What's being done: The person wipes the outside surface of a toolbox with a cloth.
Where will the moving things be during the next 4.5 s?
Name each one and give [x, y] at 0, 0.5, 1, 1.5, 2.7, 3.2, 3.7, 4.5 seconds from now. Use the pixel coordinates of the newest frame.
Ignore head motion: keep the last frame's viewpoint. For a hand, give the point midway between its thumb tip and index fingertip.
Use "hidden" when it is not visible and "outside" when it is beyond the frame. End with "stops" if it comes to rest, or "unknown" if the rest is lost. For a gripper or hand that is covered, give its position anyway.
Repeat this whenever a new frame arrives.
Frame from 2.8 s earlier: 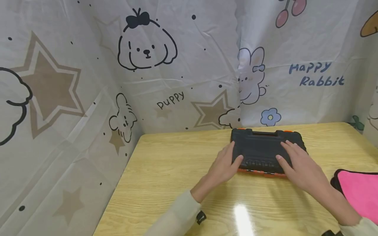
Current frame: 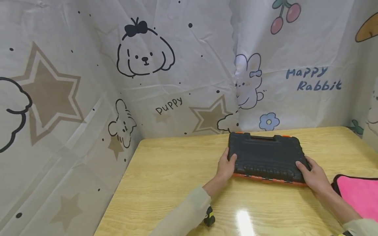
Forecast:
black toolbox with orange latches: [267, 157] [261, 158] [258, 165] [257, 174] [255, 186] stops
left hand: [225, 148] [219, 151] [213, 158] [210, 167] [209, 180] [210, 180] [204, 160] [209, 162]
right hand: [294, 155] [290, 156] [289, 160] [289, 167] [286, 180] stops

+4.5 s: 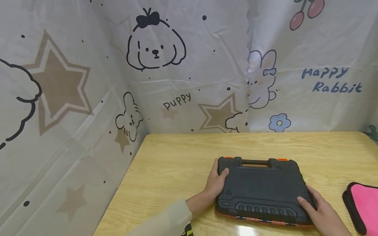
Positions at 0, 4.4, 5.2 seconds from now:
pink cloth with black trim: [364, 208] [302, 177] [263, 163]
right hand: [295, 186] [282, 154] [234, 155]

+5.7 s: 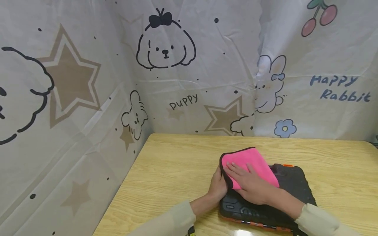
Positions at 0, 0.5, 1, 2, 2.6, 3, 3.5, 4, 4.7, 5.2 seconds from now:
pink cloth with black trim: [248, 169] [252, 172] [267, 175] [305, 181] [289, 185] [269, 182] [258, 179] [253, 180] [255, 185] [264, 190]
right hand: [224, 174] [230, 181] [243, 183] [280, 180] [258, 183] [242, 184] [232, 185] [231, 189] [231, 199] [241, 203]

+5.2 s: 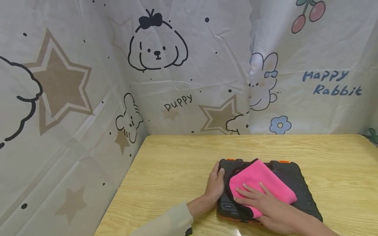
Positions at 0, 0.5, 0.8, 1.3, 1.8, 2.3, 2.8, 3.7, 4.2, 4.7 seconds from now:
pink cloth with black trim: [260, 188] [277, 190] [288, 193] [302, 195] [308, 199] [298, 197] [270, 195] [252, 194] [254, 185] [260, 171]
right hand: [238, 202] [254, 203] [261, 203] [276, 202] [275, 204] [265, 206] [243, 206] [229, 205] [236, 188] [248, 160]

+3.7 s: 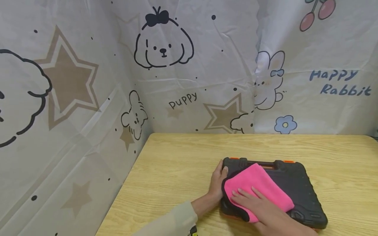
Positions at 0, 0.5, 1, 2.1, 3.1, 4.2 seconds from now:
pink cloth with black trim: [256, 193] [259, 184] [265, 170] [271, 149] [256, 148] [245, 154]
right hand: [233, 203] [241, 186] [253, 159] [260, 134] [241, 135] [223, 157]

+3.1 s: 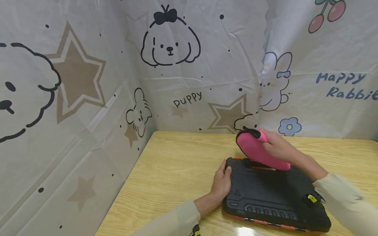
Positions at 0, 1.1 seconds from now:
pink cloth with black trim: [260, 149] [249, 155]
right hand: [246, 135] [227, 157]

